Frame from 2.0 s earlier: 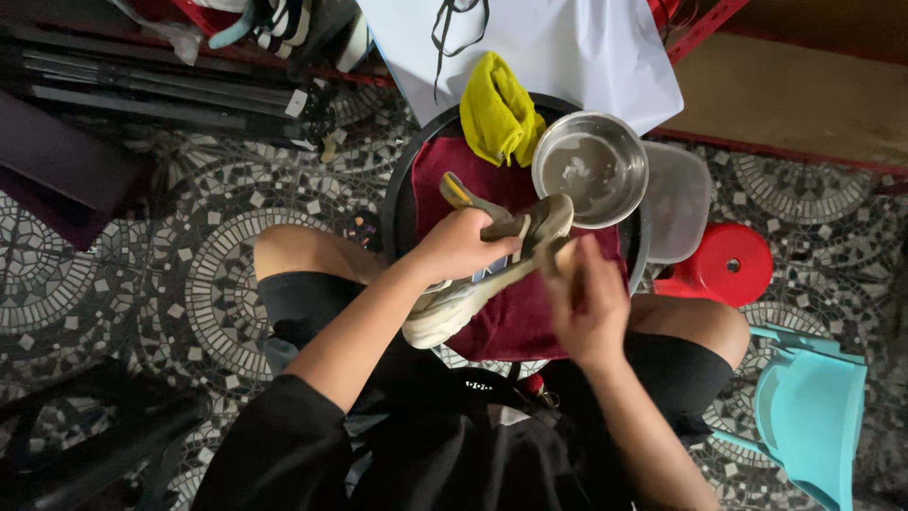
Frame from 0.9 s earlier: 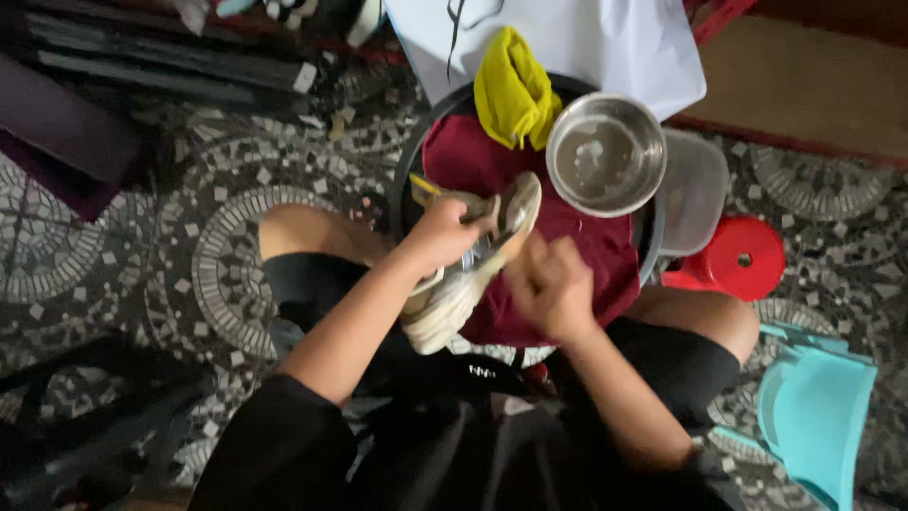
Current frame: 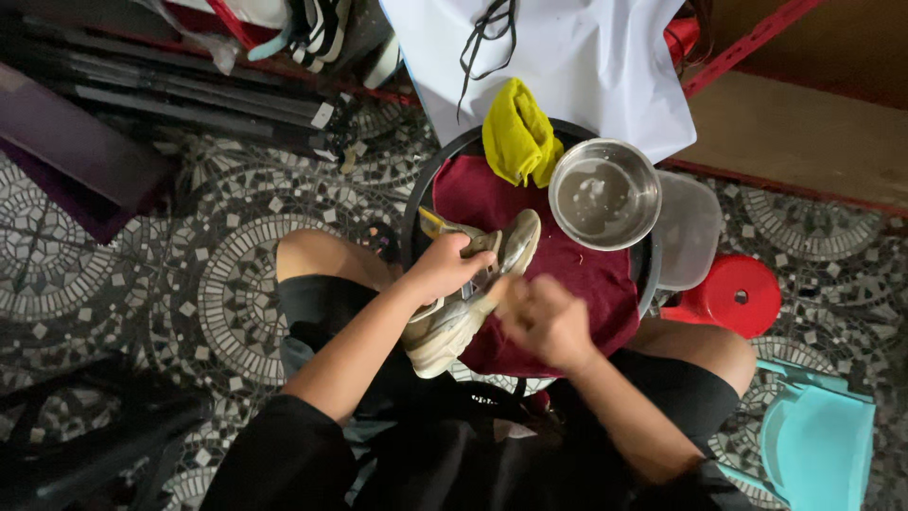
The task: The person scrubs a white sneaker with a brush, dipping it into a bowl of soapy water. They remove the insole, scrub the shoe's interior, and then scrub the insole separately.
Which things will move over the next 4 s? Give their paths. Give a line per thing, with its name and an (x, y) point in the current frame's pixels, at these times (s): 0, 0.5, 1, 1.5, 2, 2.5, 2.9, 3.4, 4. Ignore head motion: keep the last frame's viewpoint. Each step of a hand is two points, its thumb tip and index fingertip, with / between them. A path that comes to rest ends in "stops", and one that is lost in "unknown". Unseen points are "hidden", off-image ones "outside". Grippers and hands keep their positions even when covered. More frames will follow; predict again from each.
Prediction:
wooden scrub brush: (505, 298) (523, 286) (535, 276) (530, 278) (528, 273) (526, 275) (553, 253) (524, 280) (481, 311)
right hand: (506, 315)/(520, 303) (517, 305)/(528, 278) (527, 288)/(542, 267) (525, 290)/(538, 269) (519, 286)/(535, 259) (523, 285)/(532, 268) (541, 265)/(558, 244) (518, 292)/(532, 270) (475, 328)/(487, 328)

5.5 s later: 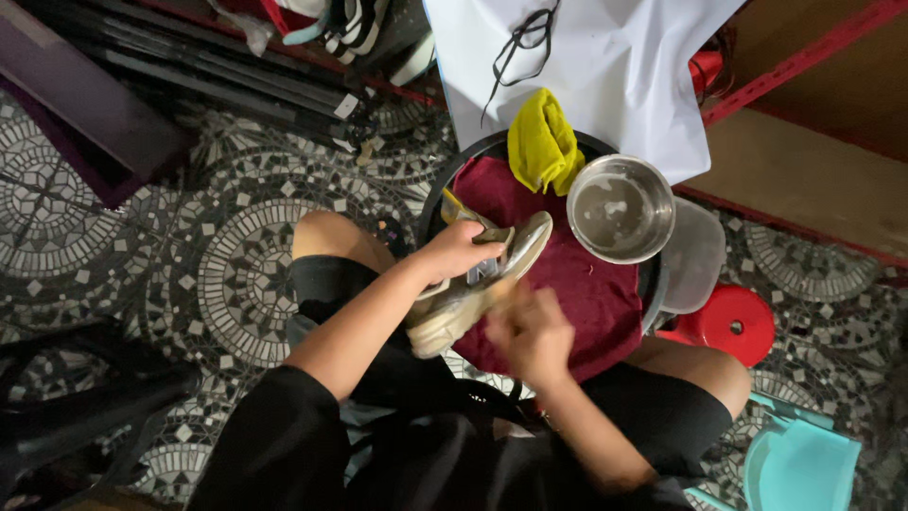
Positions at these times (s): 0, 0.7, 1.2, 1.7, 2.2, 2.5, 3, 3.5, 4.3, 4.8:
white and grey sneaker with yellow lining: (475, 284) (479, 287) (477, 284) (491, 252) (497, 252) stops
wooden scrub brush: (504, 298) (517, 287) (525, 310) (543, 326) (529, 325) stops
left hand: (507, 251)/(486, 253) (512, 249)/(491, 255) (504, 245)/(482, 258) (505, 245)/(507, 225) (499, 285)/(501, 290) (494, 297)/(494, 299) (502, 293)/(495, 295) (497, 314)/(485, 296) (513, 284)/(501, 289) (518, 276)/(506, 280)
right hand: (493, 315)/(506, 315) (510, 301)/(526, 280) (530, 314)/(531, 304) (505, 341)/(534, 318) (487, 333)/(517, 319) (482, 331)/(514, 318) (489, 329)/(521, 315) (490, 327)/(519, 313) stops

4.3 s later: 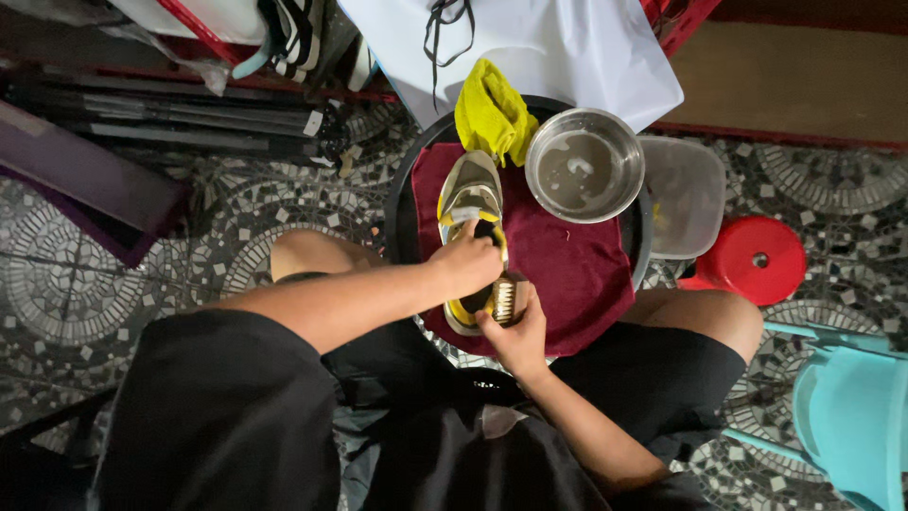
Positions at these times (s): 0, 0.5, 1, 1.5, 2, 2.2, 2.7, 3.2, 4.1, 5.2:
white and grey sneaker with yellow lining: (472, 236) (476, 234) (477, 235) (473, 237) (464, 239) (462, 240) (458, 284) (466, 237) stops
wooden scrub brush: (508, 301) (507, 302) (506, 300) (507, 302) (506, 302) (507, 298) (515, 286) (600, 294) (596, 288) (603, 285)
grey insole with teal underside: hidden hidden hidden hidden (448, 247) (450, 247) (446, 173) (384, 130) (430, 158) (455, 106)
left hand: (495, 265)/(484, 272) (499, 256)/(487, 263) (492, 254)/(484, 263) (486, 267)/(470, 278) (458, 230)/(462, 245) (455, 232)/(467, 245) (439, 134)/(438, 126) (384, 75)/(370, 95) (470, 136)/(435, 123) (400, 150)/(429, 147)
right hand: (473, 315)/(498, 290) (473, 313)/(500, 289) (474, 315)/(501, 288) (475, 317)/(504, 283) (474, 317)/(497, 293) (474, 309)/(496, 297) (486, 294)/(503, 285) (594, 291)/(594, 286) (600, 277)/(591, 277) (609, 273)/(594, 279)

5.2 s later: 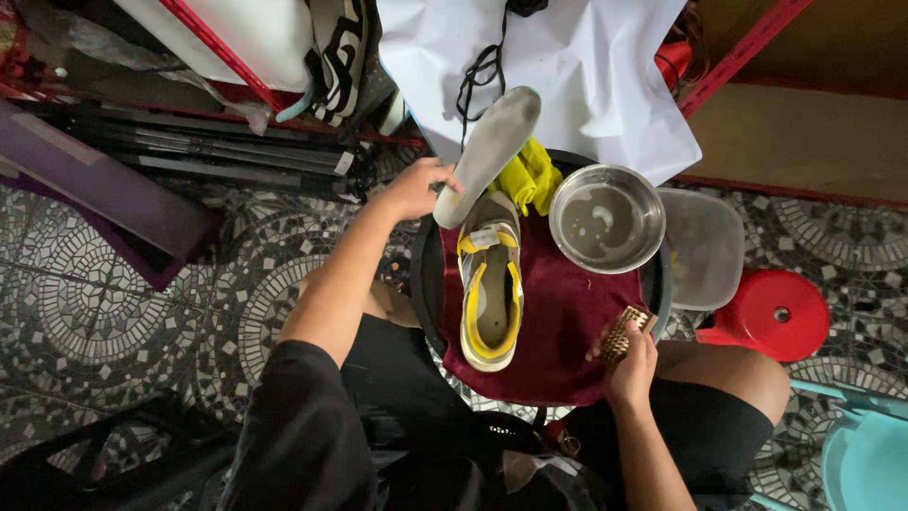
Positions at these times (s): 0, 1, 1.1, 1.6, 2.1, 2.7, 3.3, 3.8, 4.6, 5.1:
white and grey sneaker with yellow lining: (491, 280) (491, 280) (491, 280) (487, 274) (523, 306) (509, 317) (480, 321) (504, 315) (542, 338) (552, 352)
wooden scrub brush: (626, 334) (625, 333) (623, 335) (623, 329) (622, 322) (646, 220) (599, 207) (622, 206) (628, 331) (613, 363)
grey insole with teal underside: (487, 156) (471, 168) stops
left hand: (431, 194)/(459, 192) (445, 195)/(435, 189) (459, 219)/(436, 238) (507, 321)/(493, 318) (501, 357)/(509, 334) (493, 342)/(511, 288) (535, 413)/(527, 392) (539, 410)/(522, 314) (561, 354)/(533, 369) (571, 343)/(550, 371)
right hand: (632, 322)/(616, 326) (644, 323)/(617, 324) (652, 326)/(614, 323) (645, 327)/(622, 314) (645, 330)/(644, 317) (636, 236)/(656, 216) (602, 221)/(607, 210) (619, 220)/(633, 216) (643, 347)/(631, 287) (627, 384)/(609, 325)

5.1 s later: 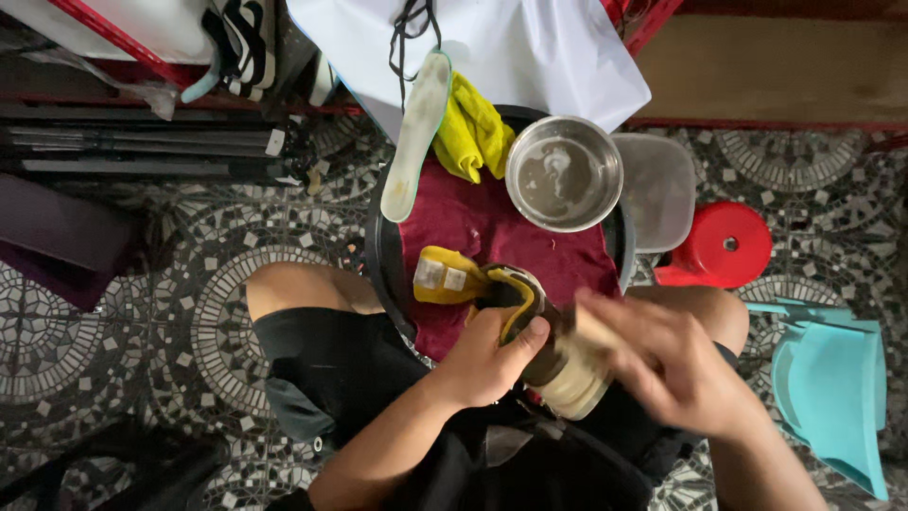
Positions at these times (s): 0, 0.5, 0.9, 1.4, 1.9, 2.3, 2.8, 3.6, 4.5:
white and grey sneaker with yellow lining: (528, 329) (538, 310) (533, 285) (537, 285) (539, 285) (526, 271) (527, 274) (540, 281) (554, 312)
wooden scrub brush: (593, 338) (674, 313) (578, 320) (601, 273) (601, 280) (557, 314) (546, 310) (614, 285) (636, 313)
left hand: (547, 321)/(528, 351) (563, 349)/(568, 321) (507, 287)/(593, 293) (526, 293)/(568, 271) (527, 280)/(570, 268) (536, 291)/(568, 276) (546, 285)/(590, 276) (545, 286)/(581, 272) (497, 308)/(566, 288)
right hand: (611, 359)/(584, 297) (686, 341)/(710, 274) (564, 337)/(609, 293) (603, 292)/(629, 243) (643, 281)/(609, 259) (592, 301)/(573, 287) (598, 332)/(553, 292) (657, 328)/(630, 260) (620, 332)/(670, 295)

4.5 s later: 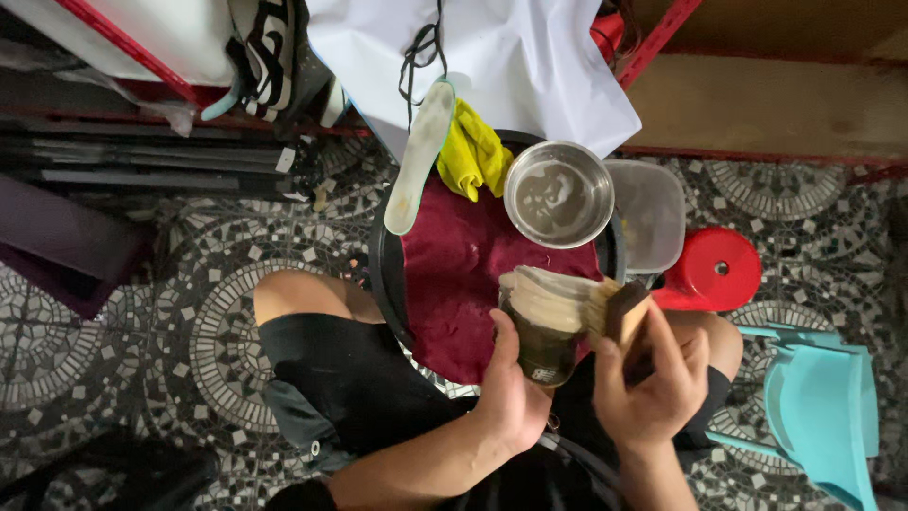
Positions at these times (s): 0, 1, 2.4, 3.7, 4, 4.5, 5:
white and grey sneaker with yellow lining: (546, 319) (548, 291) (534, 287) (479, 291) (474, 296) (468, 297) (451, 300)
wooden scrub brush: (621, 318) (556, 326) (559, 310) (583, 280) (576, 255) (556, 183) (567, 184)
left hand: (492, 313)/(558, 297) (520, 303)/(560, 292) (507, 293)/(551, 276) (412, 295)/(468, 280) (431, 318)/(470, 288) (442, 320)/(447, 296) (436, 334)/(436, 354)
right hand: (607, 335)/(653, 301) (588, 315)/(597, 352) (594, 302)/(591, 299) (596, 288)/(590, 259) (585, 258)/(581, 244) (550, 192)/(567, 201) (564, 194)/(577, 187)

